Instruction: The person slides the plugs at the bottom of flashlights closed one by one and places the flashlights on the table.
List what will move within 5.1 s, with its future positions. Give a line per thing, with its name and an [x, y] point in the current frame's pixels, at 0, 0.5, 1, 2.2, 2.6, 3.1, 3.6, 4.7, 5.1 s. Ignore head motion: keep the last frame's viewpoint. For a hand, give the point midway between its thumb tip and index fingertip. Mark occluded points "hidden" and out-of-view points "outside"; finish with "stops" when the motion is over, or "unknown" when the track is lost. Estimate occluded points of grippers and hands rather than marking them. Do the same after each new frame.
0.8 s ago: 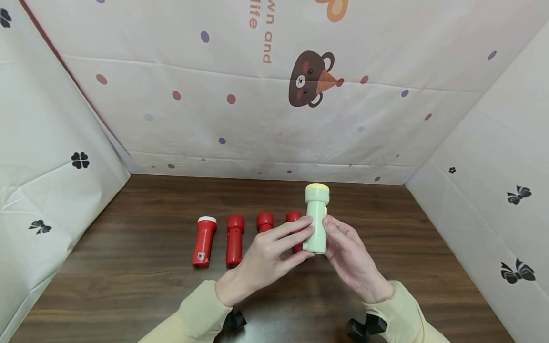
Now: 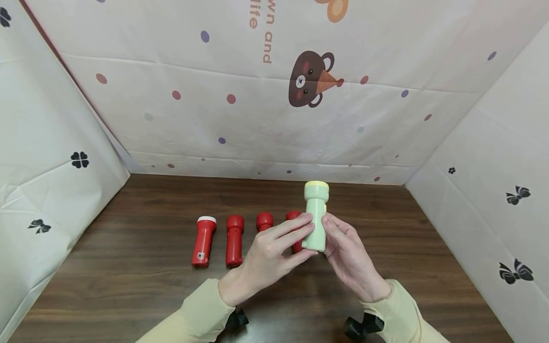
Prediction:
pale green flashlight: [315, 216] [317, 218] [320, 222] [320, 226] [327, 223] [336, 220] [343, 222] [348, 225] [347, 228]
left hand: [318, 242] [318, 245] [316, 239] [319, 211] [326, 208] [333, 203] [340, 205] [344, 214] [342, 218]
right hand: [319, 217] [319, 219] [320, 222] [319, 227] [327, 224] [338, 222] [345, 221] [351, 229] [352, 234]

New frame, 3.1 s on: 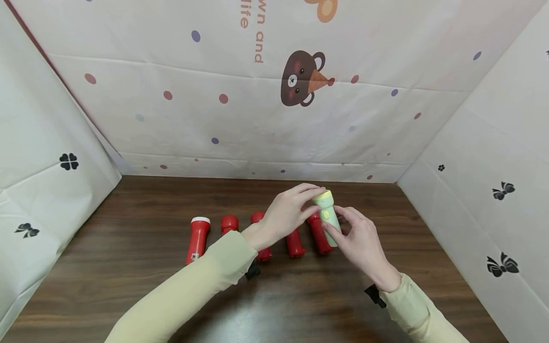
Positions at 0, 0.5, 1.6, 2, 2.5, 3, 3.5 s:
pale green flashlight: [329, 218] [336, 219] [341, 222] [341, 225] stops
left hand: [326, 201] [333, 203] [337, 213] [335, 216] [336, 218] [335, 219] [336, 215]
right hand: [331, 220] [338, 219] [344, 227] [345, 232] stops

